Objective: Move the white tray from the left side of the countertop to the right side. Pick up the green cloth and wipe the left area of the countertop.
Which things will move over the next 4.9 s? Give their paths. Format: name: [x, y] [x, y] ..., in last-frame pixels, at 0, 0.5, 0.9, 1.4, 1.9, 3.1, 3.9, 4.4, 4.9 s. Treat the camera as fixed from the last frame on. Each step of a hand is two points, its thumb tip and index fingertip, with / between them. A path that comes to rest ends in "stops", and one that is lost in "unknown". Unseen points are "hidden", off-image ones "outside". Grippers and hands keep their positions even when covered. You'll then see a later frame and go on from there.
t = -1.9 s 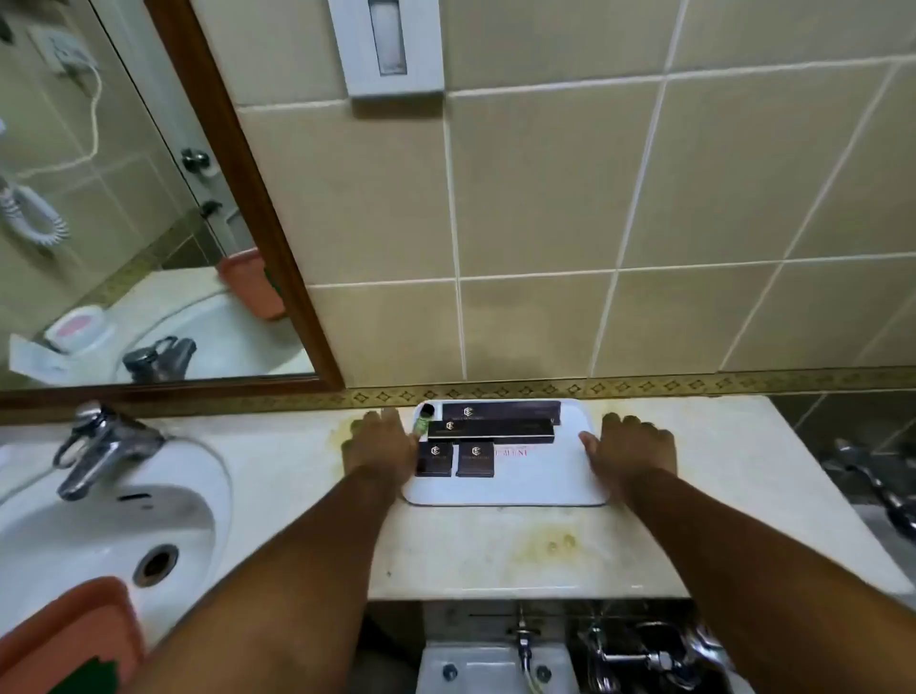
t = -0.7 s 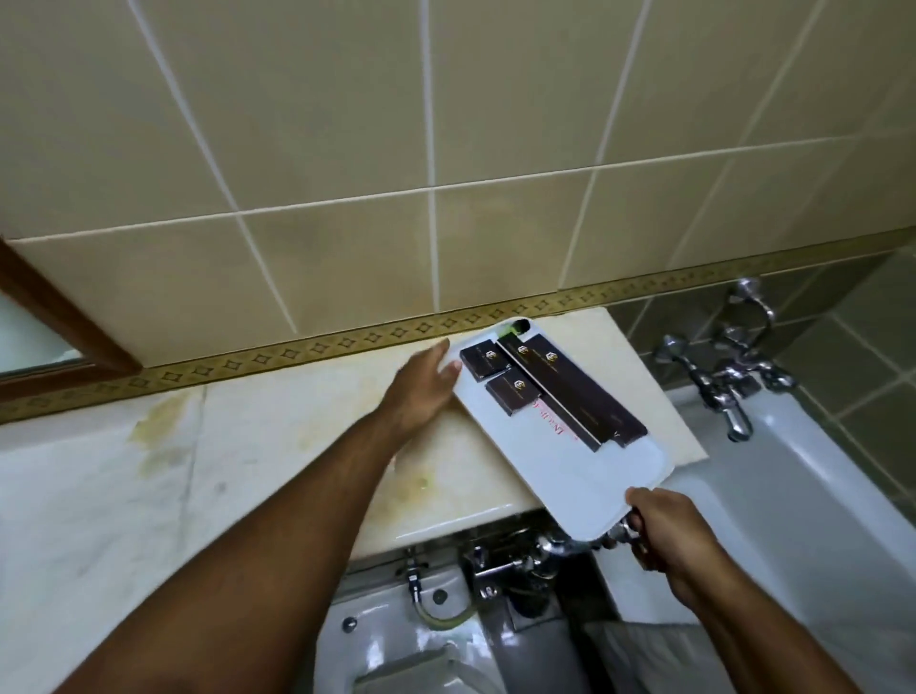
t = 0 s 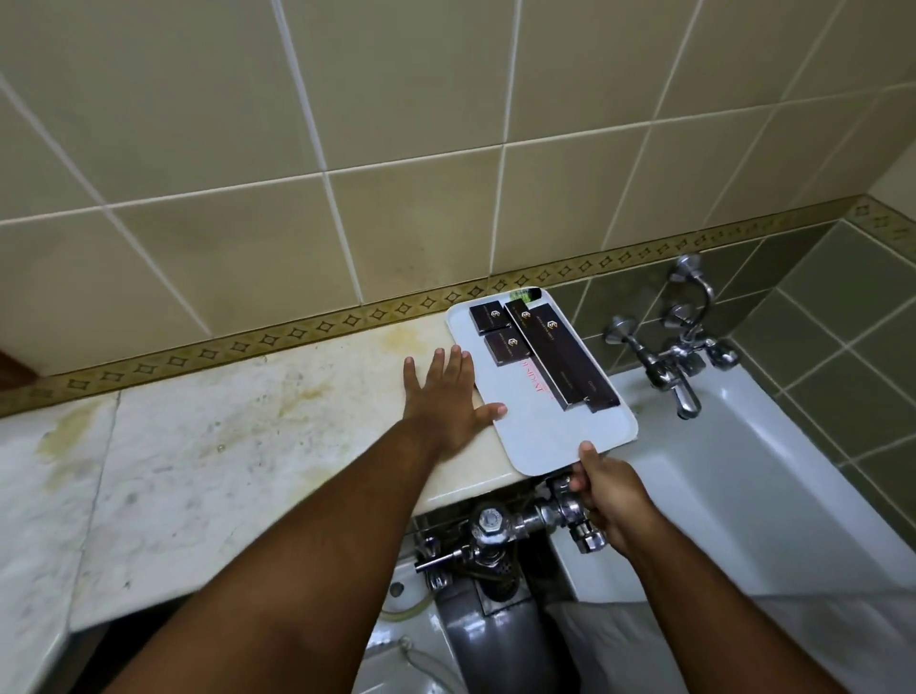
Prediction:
white tray with toiletries: [540, 379] [533, 357] stops
green cloth: outside outside outside outside [145, 606] [363, 431] [243, 524] [286, 525] [207, 564]
left hand: [503, 401]/[467, 350] [139, 536]/[143, 513] outside outside outside/[6, 591] [37, 500]/outside [35, 499]/outside stops
right hand: [587, 441]/[574, 477] [238, 569]/[234, 534] outside outside [88, 610]/[90, 603] [294, 416]/[297, 380] [178, 533]/[149, 496] [228, 552]/[195, 523] [127, 586]/[87, 554]

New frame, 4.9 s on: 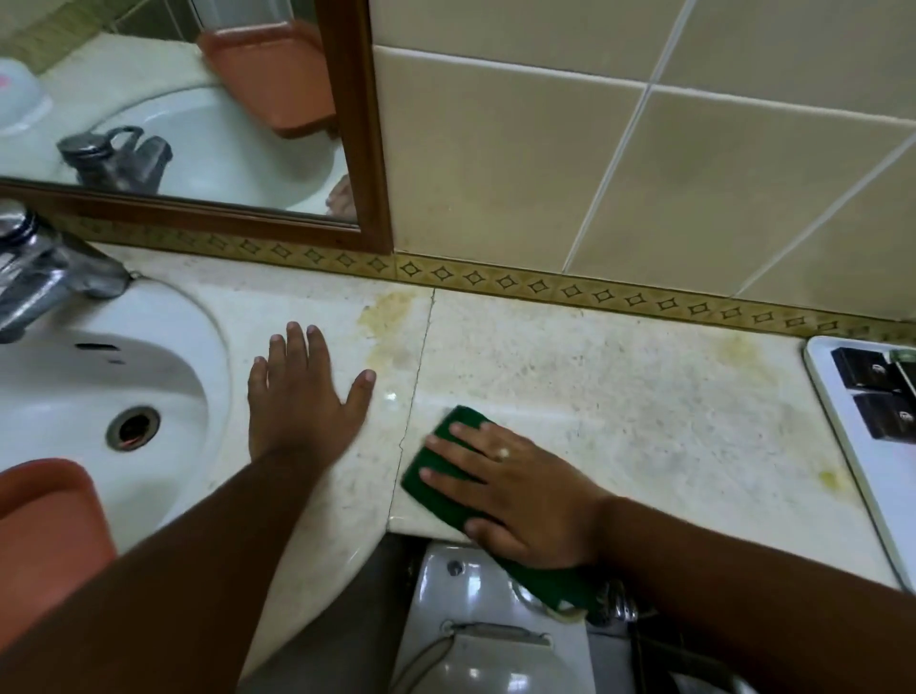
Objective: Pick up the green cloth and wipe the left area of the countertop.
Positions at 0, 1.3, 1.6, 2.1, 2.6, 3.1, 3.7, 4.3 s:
green cloth: [497, 512] [618, 390] [572, 535] [427, 342] [528, 443] [429, 383] [434, 486] [479, 463]
left hand: [363, 371]/[306, 332] [363, 371]/[309, 330] [373, 377]/[314, 325] [338, 343]/[285, 286] [335, 343]/[285, 291] [337, 346]/[285, 290] [328, 339]/[284, 291] [311, 337]/[286, 294]
right hand: [463, 515]/[425, 459] [578, 367]/[571, 315] [540, 552]/[491, 483] [390, 319]/[361, 281] [493, 457]/[451, 406] [387, 382]/[365, 326] [398, 499]/[352, 447] [436, 456]/[405, 402]

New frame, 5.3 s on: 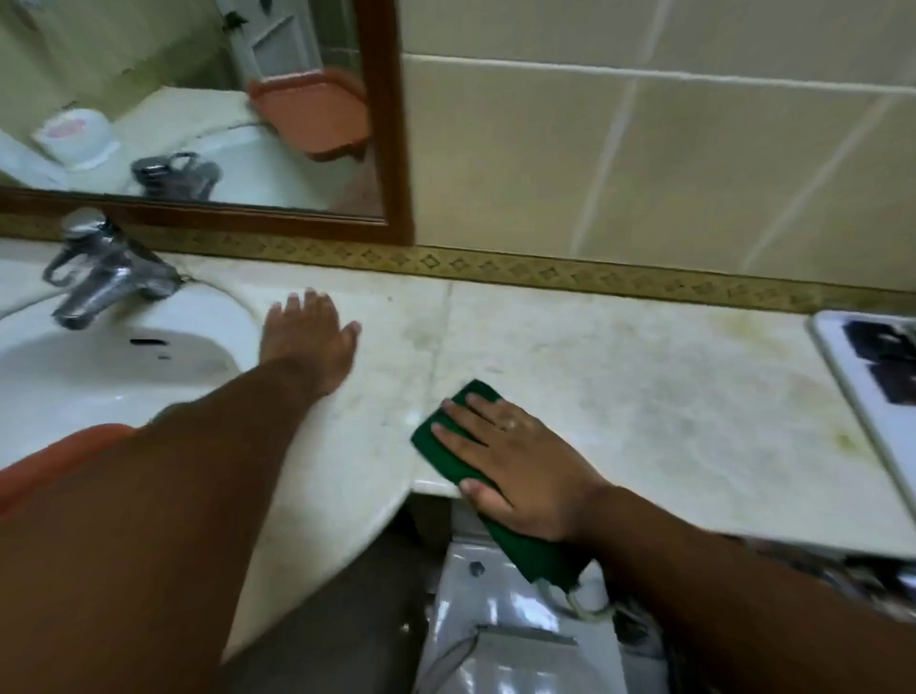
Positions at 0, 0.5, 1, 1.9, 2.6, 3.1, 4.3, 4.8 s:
green cloth: [498, 484] [756, 410] [785, 446] [754, 423] [675, 454] [616, 372] [682, 371] [669, 387]
left hand: [354, 322]/[325, 298] [578, 388]/[564, 337] [578, 386]/[561, 343] [582, 380]/[566, 336] [582, 380]/[569, 334] [581, 381]/[554, 326] [560, 368]/[548, 328] [682, 431]/[655, 355]
right hand: [461, 476]/[439, 413] [751, 366]/[761, 330] [780, 390]/[797, 351] [762, 358]/[806, 343] [669, 414]/[672, 360] [609, 327]/[657, 297] [655, 405]/[633, 355] [693, 382]/[722, 341]

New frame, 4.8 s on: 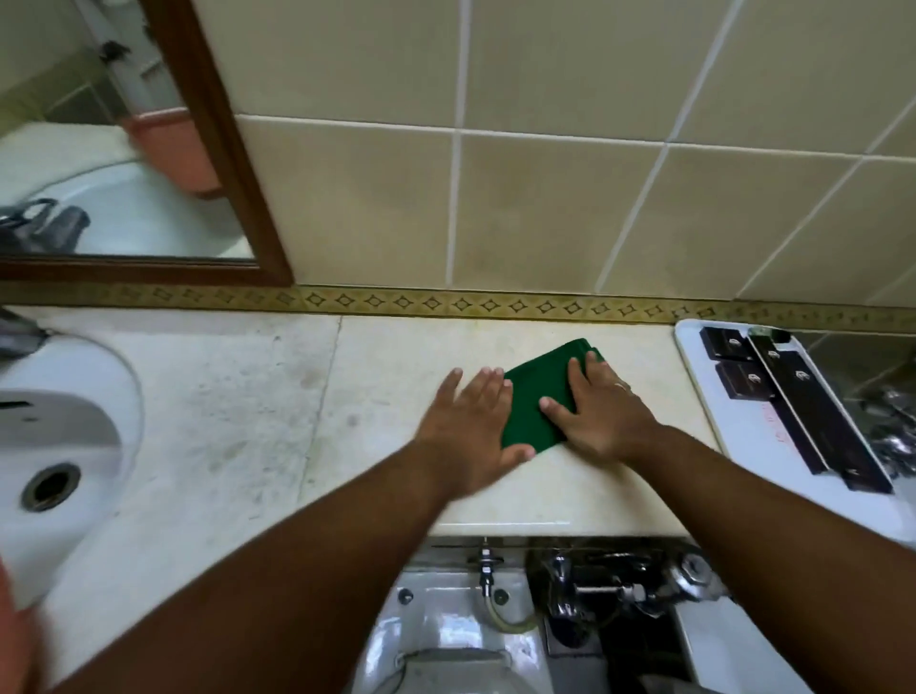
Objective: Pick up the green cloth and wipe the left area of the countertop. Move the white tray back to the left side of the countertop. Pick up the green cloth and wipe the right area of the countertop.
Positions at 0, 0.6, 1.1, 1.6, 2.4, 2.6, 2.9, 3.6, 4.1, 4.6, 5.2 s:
white tray with toiletries: [789, 422] [789, 422] [789, 422] [791, 434] [475, 372] [478, 371] [458, 375] stops
green cloth: [541, 396] [254, 380] [227, 379] [227, 379] [227, 379] [227, 379] [266, 372] [275, 372] [630, 486] [697, 483] [677, 443]
left hand: [533, 441]/[512, 373] [218, 436]/[176, 384] [659, 377]/[620, 369] [669, 355]/[669, 373] [391, 438]/[404, 439] [399, 424]/[410, 440] [246, 397]/[195, 394] [200, 382]/[198, 355] [604, 454]/[595, 453] [689, 497]/[636, 426] [678, 501]/[629, 431]
right hand: [546, 393]/[574, 352] [239, 394]/[260, 334] [727, 494]/[690, 530] [802, 543]/[800, 569] [605, 393]/[599, 399] [607, 399]/[605, 401] [383, 340]/[380, 333] [264, 388]/[249, 351] [719, 487]/[716, 480] [728, 495]/[698, 435] [686, 428]/[670, 378]

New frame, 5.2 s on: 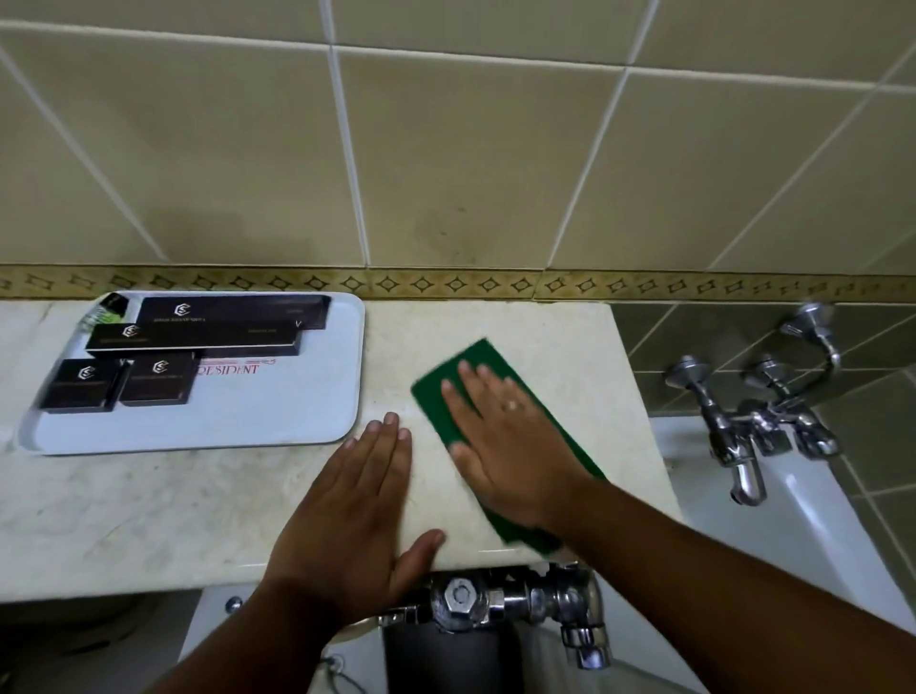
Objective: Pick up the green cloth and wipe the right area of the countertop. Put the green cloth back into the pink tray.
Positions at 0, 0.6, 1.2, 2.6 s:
green cloth: [501, 441] [549, 507] [595, 419] [113, 453]
left hand: [435, 529]/[401, 440] [436, 529]/[397, 439] [435, 529]/[397, 439] outside
right hand: [454, 438]/[453, 374] [505, 535]/[472, 464] [570, 438]/[536, 386] [44, 533]/[65, 489]

